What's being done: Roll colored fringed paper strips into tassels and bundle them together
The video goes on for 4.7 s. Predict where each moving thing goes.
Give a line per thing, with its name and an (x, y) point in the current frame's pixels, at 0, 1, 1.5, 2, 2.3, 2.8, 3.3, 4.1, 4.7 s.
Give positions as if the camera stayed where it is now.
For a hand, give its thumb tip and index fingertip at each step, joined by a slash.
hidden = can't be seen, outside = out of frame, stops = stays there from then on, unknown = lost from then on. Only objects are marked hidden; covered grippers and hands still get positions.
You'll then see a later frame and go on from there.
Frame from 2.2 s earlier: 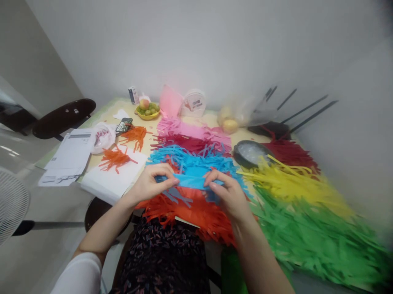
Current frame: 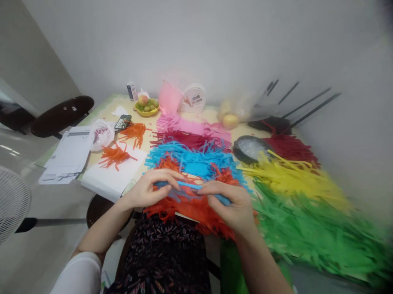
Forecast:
blue fringed paper strip: (189, 187) (199, 200) (195, 170) (177, 179) (180, 179) (176, 189) (172, 199) (172, 199) (177, 200)
left hand: (175, 186)/(182, 192) (186, 176)/(194, 176) (186, 157)/(189, 156) (175, 159)/(174, 168) (182, 162)/(182, 165) (182, 180)/(183, 182) (181, 188)/(182, 189) (181, 188)/(181, 191) (184, 186)/(183, 190)
right hand: (206, 192)/(196, 195) (189, 184)/(184, 190) (202, 164)/(193, 159) (240, 143)/(243, 143) (235, 140)/(233, 138) (186, 184)/(185, 180) (186, 185)/(184, 187) stops

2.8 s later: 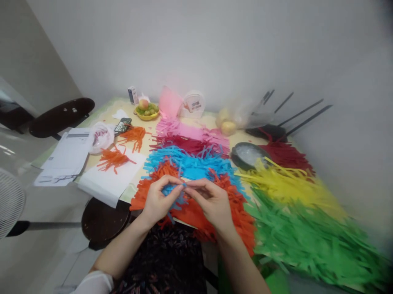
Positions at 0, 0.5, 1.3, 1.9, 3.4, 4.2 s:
blue fringed paper strip: (175, 194) (169, 207) (170, 206) (174, 206) (164, 204) (129, 132)
left hand: (182, 186)/(182, 187) (180, 194)/(181, 195) (180, 193)/(180, 196) (183, 192)/(182, 195) (177, 188)/(176, 189) (143, 130)/(144, 129)
right hand: (185, 189)/(184, 186) (185, 191)/(183, 193) (184, 191)/(183, 194) (184, 190)/(184, 193) (185, 177)/(186, 183) (210, 177)/(208, 177)

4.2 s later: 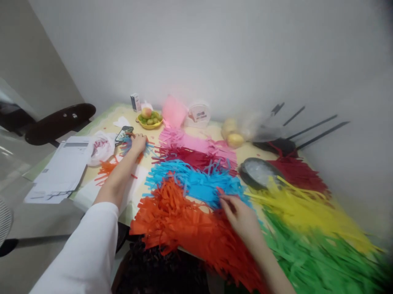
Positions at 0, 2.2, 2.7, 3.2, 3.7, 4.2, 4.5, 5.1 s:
blue fringed paper strip: (131, 145) (136, 151) stops
blue fringed paper strip: (195, 183) (207, 188) (207, 184) (165, 139) (180, 171) (203, 208) (210, 216) (211, 217)
left hand: (146, 141)/(147, 139) (203, 192)/(200, 191) (203, 181)/(203, 180) (141, 126)/(142, 130) (172, 175)/(174, 175) (185, 197)/(183, 202) (183, 202)/(199, 199) (199, 214)/(197, 199)
right hand: (221, 201)/(218, 200) (211, 199)/(212, 198) (204, 203)/(196, 195) (214, 187)/(210, 175) (209, 208)/(215, 183) (218, 212)/(212, 206) (233, 215)/(220, 209) (243, 227)/(224, 229)

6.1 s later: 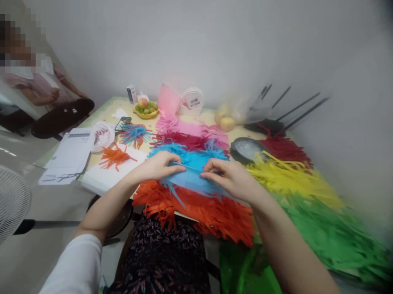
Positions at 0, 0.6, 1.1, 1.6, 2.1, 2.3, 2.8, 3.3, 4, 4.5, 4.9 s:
blue fringed paper strip: (193, 179) (183, 174) (182, 175) (184, 178) (190, 183) (192, 191) (195, 178) (193, 176) stops
left hand: (188, 170)/(176, 174) (185, 162)/(173, 170) (183, 163)/(178, 169) (184, 166)/(175, 174) (185, 176)/(180, 179) (190, 183)/(188, 186) (189, 179)/(178, 180) (182, 170)/(183, 169) (182, 174)/(182, 166) (182, 171)/(180, 168) (179, 172)/(181, 179)
right hand: (200, 174)/(204, 177) (194, 181)/(189, 179) (196, 182)/(192, 183) (197, 183)/(190, 183) (209, 189)/(198, 174) (195, 185)/(191, 179) (205, 178)/(207, 182) (206, 177)/(208, 177) (205, 177)/(205, 177) (208, 178)/(205, 175) (210, 180)/(209, 183)

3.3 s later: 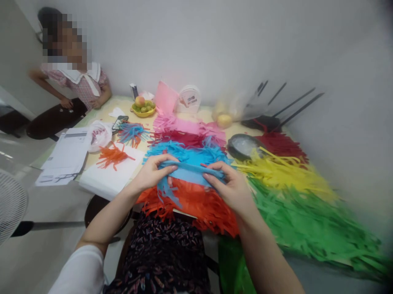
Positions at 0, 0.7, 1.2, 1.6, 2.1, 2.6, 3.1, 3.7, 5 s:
blue fringed paper strip: (190, 173) (189, 172) (190, 171) (192, 172) (190, 172) (191, 173) (191, 177) (191, 173) (195, 188)
left hand: (179, 168)/(180, 167) (179, 172)/(180, 163) (179, 169)/(178, 166) (176, 169)/(178, 176) (179, 173)/(173, 176) (183, 172)/(176, 177) (185, 177)/(182, 181) (176, 170)/(178, 174) (179, 170)/(188, 169)
right hand: (203, 174)/(205, 174) (202, 175)/(202, 174) (205, 175)/(202, 172) (208, 177)/(206, 180) (204, 176)/(204, 179) (202, 175)/(205, 179) (197, 178)/(200, 182) (202, 174)/(200, 176) (185, 180)/(185, 182)

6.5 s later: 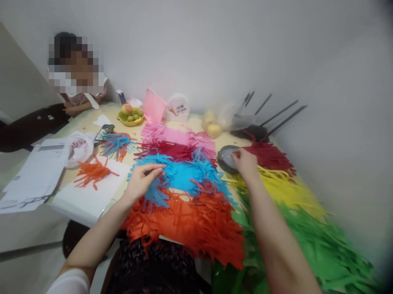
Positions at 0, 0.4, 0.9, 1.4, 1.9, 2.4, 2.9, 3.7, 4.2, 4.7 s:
blue fringed paper strip: (155, 193) (162, 195) (160, 209) (160, 218) (158, 212) (78, 182) (89, 184) stops
left hand: (164, 170)/(165, 168) (169, 185)/(169, 186) (164, 204)/(162, 204) (161, 207)/(161, 202) (160, 201)/(160, 196) (61, 177)/(68, 173) (123, 165)/(125, 166) (175, 160)/(173, 156) stops
right hand: (230, 155)/(229, 155) (171, 188)/(173, 187) (165, 203)/(167, 199) (169, 204)/(170, 204) (173, 197)/(173, 199) (173, 199)/(170, 199) (193, 158)/(190, 156) (183, 161)/(181, 155) (180, 158)/(181, 156) (179, 158)/(180, 157)

